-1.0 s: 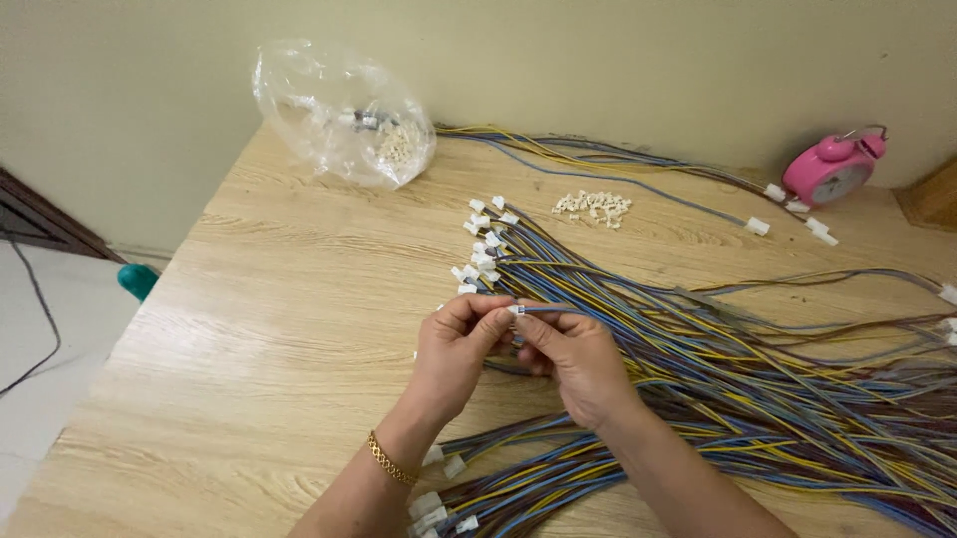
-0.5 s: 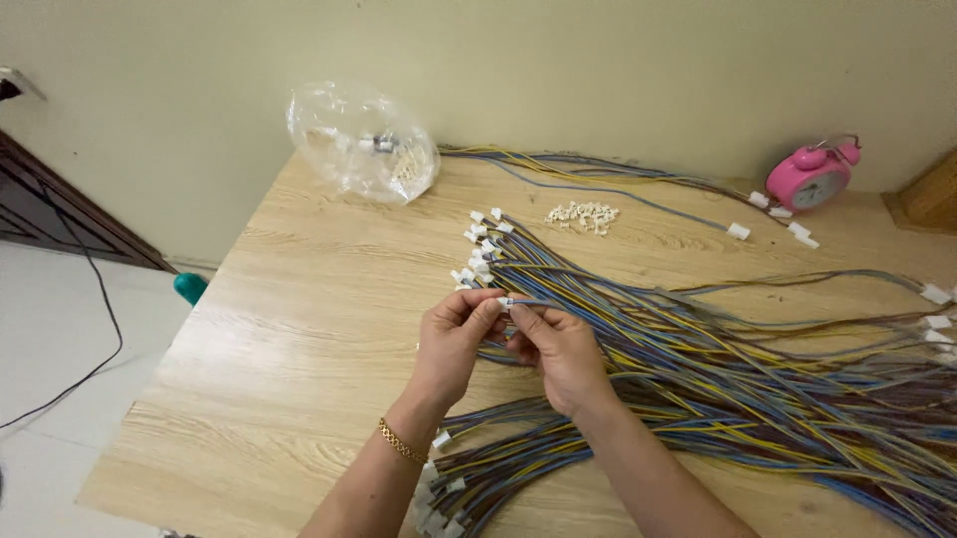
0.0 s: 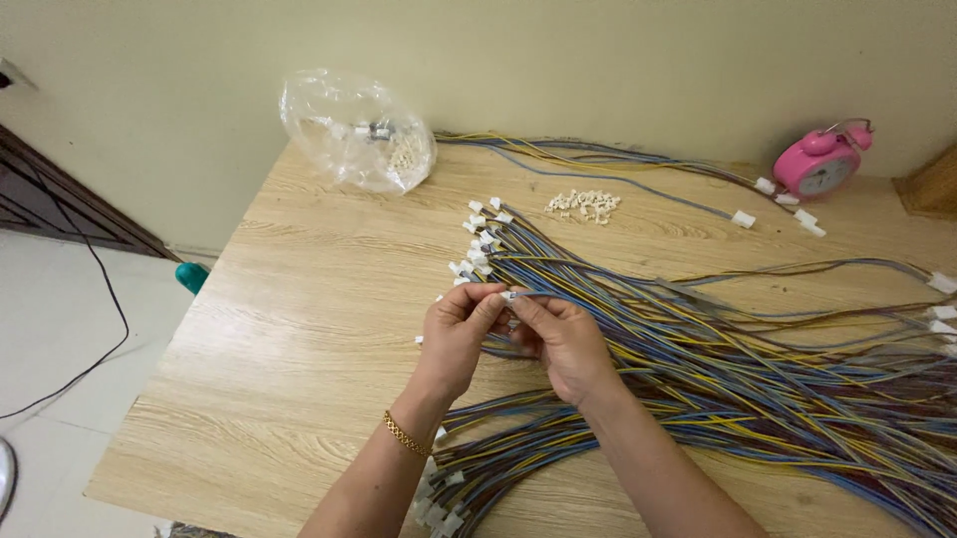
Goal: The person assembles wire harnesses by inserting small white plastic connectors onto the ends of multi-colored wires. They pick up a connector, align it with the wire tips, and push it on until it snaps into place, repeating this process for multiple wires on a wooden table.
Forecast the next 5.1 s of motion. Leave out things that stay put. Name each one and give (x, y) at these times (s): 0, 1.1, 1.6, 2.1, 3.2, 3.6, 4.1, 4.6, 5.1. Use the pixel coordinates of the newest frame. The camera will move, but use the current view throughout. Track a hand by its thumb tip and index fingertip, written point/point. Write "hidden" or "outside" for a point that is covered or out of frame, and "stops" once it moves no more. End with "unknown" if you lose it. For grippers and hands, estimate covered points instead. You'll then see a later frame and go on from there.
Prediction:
multi-colored wire harness with white connector: (550, 297) (544, 302) (540, 296) (531, 255) (522, 277) (521, 277) (520, 276) (521, 272) (511, 271)
small white plastic clip: hidden hidden hidden (596, 221) (494, 292) (487, 287) (486, 281) hidden hidden
left hand: (498, 298)/(505, 293) (494, 309)/(502, 301) (489, 286)/(499, 286) (481, 247)/(490, 247) (476, 278)/(482, 271) (476, 278)/(481, 272) (478, 279)/(483, 272) (474, 277)/(482, 271) (471, 269)/(476, 265)
right hand: (522, 301)/(513, 304) (513, 313)/(502, 310) (599, 275)/(585, 272) (595, 228)/(604, 225) (509, 287)/(497, 280) (498, 287)/(492, 280) (496, 282)/(486, 286) (501, 282)/(494, 281) (496, 286)/(490, 293)

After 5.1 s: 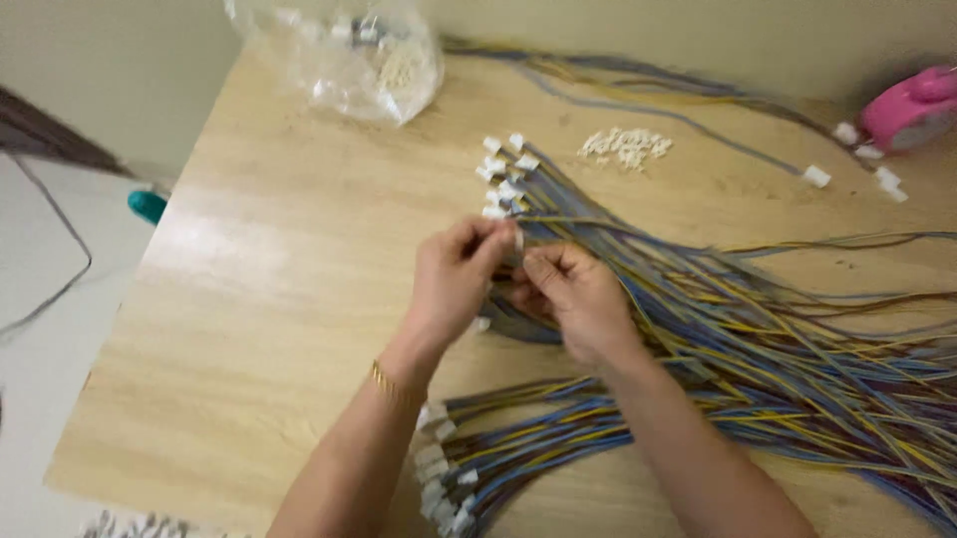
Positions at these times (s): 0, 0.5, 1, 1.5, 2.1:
multi-colored wire harness with white connector: (556, 239) (521, 221) hidden hidden hidden
multi-colored wire harness with white connector: hidden (532, 342) (511, 335) (528, 271) (537, 280)
left hand: (505, 235)/(510, 228) (465, 233)/(461, 216) (466, 273)/(490, 281) (487, 260)/(504, 247) (507, 258)/(522, 254)
right hand: (536, 258)/(527, 265) (494, 382)/(501, 369) (518, 326)/(531, 324) (533, 283)/(534, 268) (544, 253)/(551, 249)

